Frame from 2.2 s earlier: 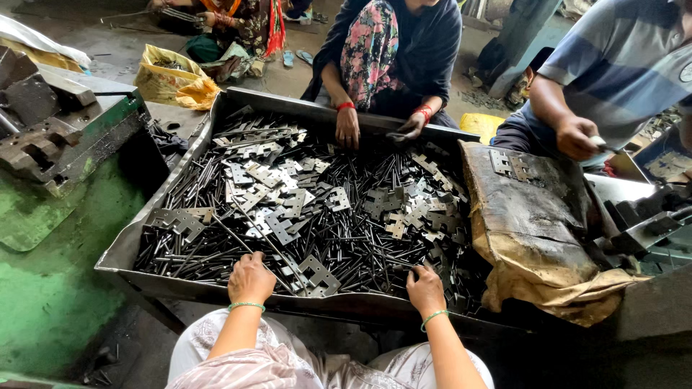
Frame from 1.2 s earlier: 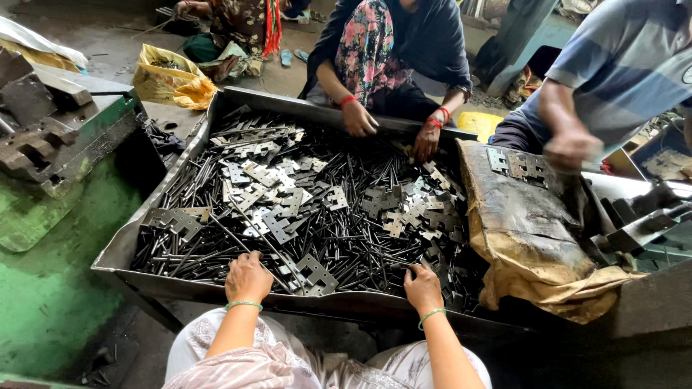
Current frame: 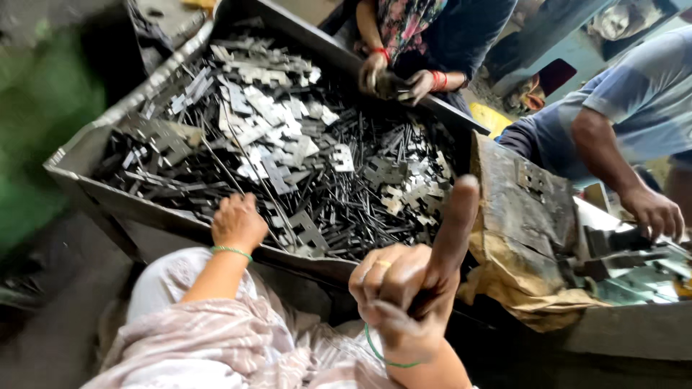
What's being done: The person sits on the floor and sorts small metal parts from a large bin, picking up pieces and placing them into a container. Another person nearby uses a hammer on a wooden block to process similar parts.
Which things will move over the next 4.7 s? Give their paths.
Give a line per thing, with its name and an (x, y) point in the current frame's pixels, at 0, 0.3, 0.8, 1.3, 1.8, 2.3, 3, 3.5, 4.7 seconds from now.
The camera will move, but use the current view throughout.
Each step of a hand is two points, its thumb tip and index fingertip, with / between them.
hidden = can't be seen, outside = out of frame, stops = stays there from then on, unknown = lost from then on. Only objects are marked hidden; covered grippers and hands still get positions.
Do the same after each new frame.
right hand: (373, 310)/(464, 187) (335, 252)/(368, 203) (372, 239)/(376, 221) (368, 240)/(369, 228) (367, 243)/(368, 234) (370, 243)/(370, 233) stops

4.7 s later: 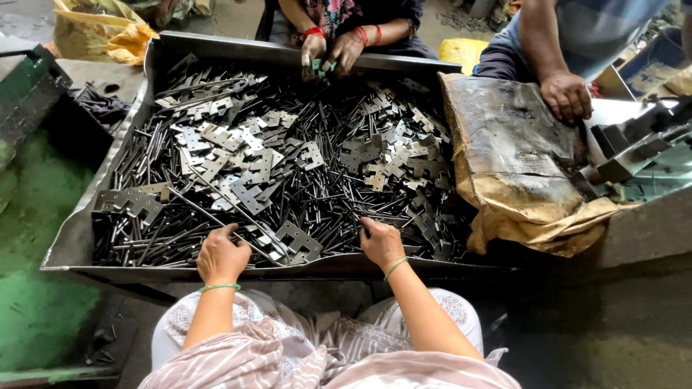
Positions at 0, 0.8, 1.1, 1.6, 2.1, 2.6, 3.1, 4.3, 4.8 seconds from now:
long U-shaped metal rod: (224, 207) (299, 184) (345, 198) (306, 177) (231, 135) (241, 140) (288, 185) (241, 165) (281, 229)
left hand: (240, 241)/(235, 225) (316, 219)/(307, 198) (353, 246)/(351, 213) (195, 226)/(185, 212) (212, 219)/(204, 205) (219, 221)/(205, 206) (228, 221)/(198, 208) (251, 230)/(198, 197) (251, 249)/(214, 203)
right hand: (361, 227)/(360, 221) (352, 232)/(355, 211) (339, 258)/(339, 230) (316, 221)/(326, 189) (235, 159)/(249, 128) (258, 172)/(261, 140) (315, 230)/(312, 189) (265, 194)/(267, 171) (317, 268)/(304, 223)

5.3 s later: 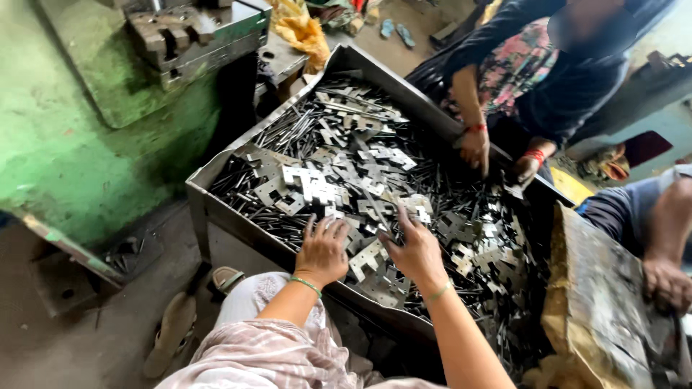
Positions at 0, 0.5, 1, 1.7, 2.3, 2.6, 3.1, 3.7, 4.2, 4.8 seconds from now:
long U-shaped metal rod: (373, 205) (317, 181) (380, 230) (376, 260) (416, 268) (504, 325) (507, 313) (526, 288) (503, 301) (497, 337)
left hand: (341, 250)/(346, 225) (344, 244)/(343, 230) (367, 260)/(354, 219) (362, 257)/(345, 213) (354, 256)/(340, 229) (350, 254)/(341, 233) stops
right hand: (380, 238)/(398, 202) (344, 206)/(332, 171) (427, 277)/(411, 230) (396, 317)/(417, 287) (427, 313)/(455, 288) (482, 340)/(491, 333) (482, 337)/(522, 336) (514, 302)/(522, 307) (492, 336)/(524, 328) outside/(524, 372)

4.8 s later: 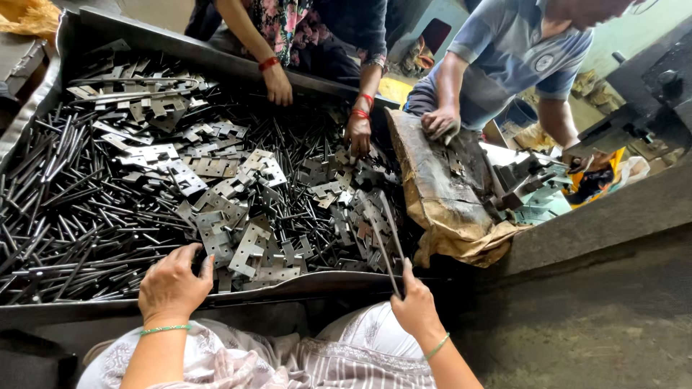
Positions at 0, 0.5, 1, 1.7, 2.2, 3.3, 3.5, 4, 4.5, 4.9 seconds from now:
long U-shaped metal rod: (386, 238) (373, 233) (174, 195) (26, 226) stops
left hand: (210, 256)/(195, 244) (211, 257)/(197, 249) (208, 253)/(201, 244) (204, 263)/(189, 244) (203, 263)/(184, 245) (203, 262)/(184, 246) (202, 262)/(185, 247) (199, 262)/(188, 255) (218, 275)/(196, 248) (185, 257)/(172, 245)
right hand: (395, 294)/(410, 256) (377, 276)/(388, 250) (167, 206)/(171, 196) (350, 234)/(353, 217) (342, 235)/(345, 225) (346, 237)/(346, 230) stops

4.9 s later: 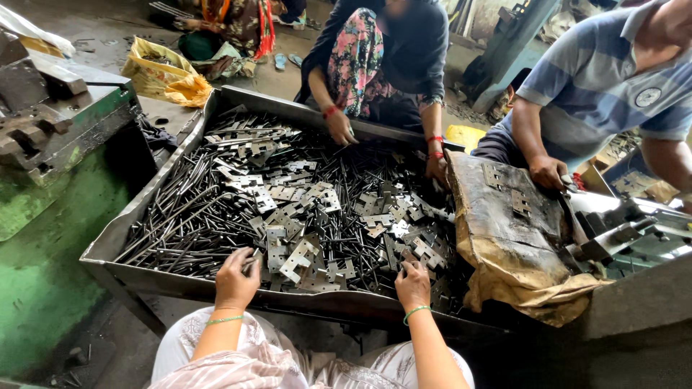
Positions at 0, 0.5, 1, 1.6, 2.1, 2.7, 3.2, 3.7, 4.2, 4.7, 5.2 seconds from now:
dark notched hinge plate: hidden (275, 256) (240, 254) (239, 264) (232, 260) (260, 270) (263, 266) (261, 267) (261, 265) (259, 265) (266, 268)
left hand: (257, 258)/(250, 247) (261, 271)/(258, 256) (244, 257)/(223, 242) (238, 265)/(230, 258) (232, 258)/(219, 252) (267, 273)/(258, 263) (272, 274)/(256, 259) (272, 274)/(253, 260) (270, 275)/(252, 259) (269, 276)/(250, 260) (274, 277)/(260, 264)
right hand: (403, 270)/(403, 262) (403, 269)/(403, 262) (398, 271)/(399, 265) (391, 269)/(397, 266) (378, 275)/(391, 259) (398, 265)/(397, 262) stops

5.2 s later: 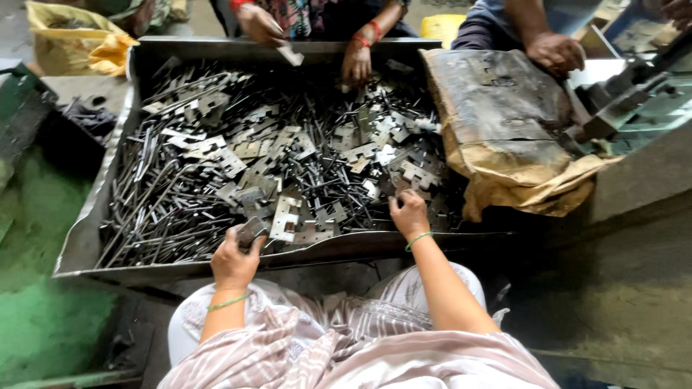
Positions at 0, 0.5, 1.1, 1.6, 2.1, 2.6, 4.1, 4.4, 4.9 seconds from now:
dark notched hinge plate: (251, 232) (194, 245) (283, 209) (334, 212) (274, 218) (341, 242) (496, 134) stops
grey notched hinge plate: (391, 188) (391, 188) (391, 188) (391, 185) (407, 187) (350, 241) (502, 134) stops
shiny notched hinge plate: (285, 218) (285, 218) (285, 218) (285, 218) (285, 218) (285, 218) (292, 206) (270, 216) (311, 218)
dull steel hinge plate: hidden hidden hidden hidden hidden hidden (405, 181) (405, 193) (376, 187)
left hand: (262, 239)/(243, 229) (199, 241)/(176, 227) (297, 216)/(295, 210) (331, 217)/(335, 215) (275, 203)/(278, 203) (321, 219)/(348, 219) (289, 206)/(284, 193) (248, 189)/(258, 187) (326, 214)/(324, 206)
right hand: (391, 198)/(397, 198) (392, 194)/(396, 198) (396, 192)/(400, 195) (392, 192)/(396, 179) (403, 199)/(412, 181) (354, 238)/(330, 225) (404, 191)/(413, 165) (409, 189)/(410, 181) (365, 190)/(368, 173)

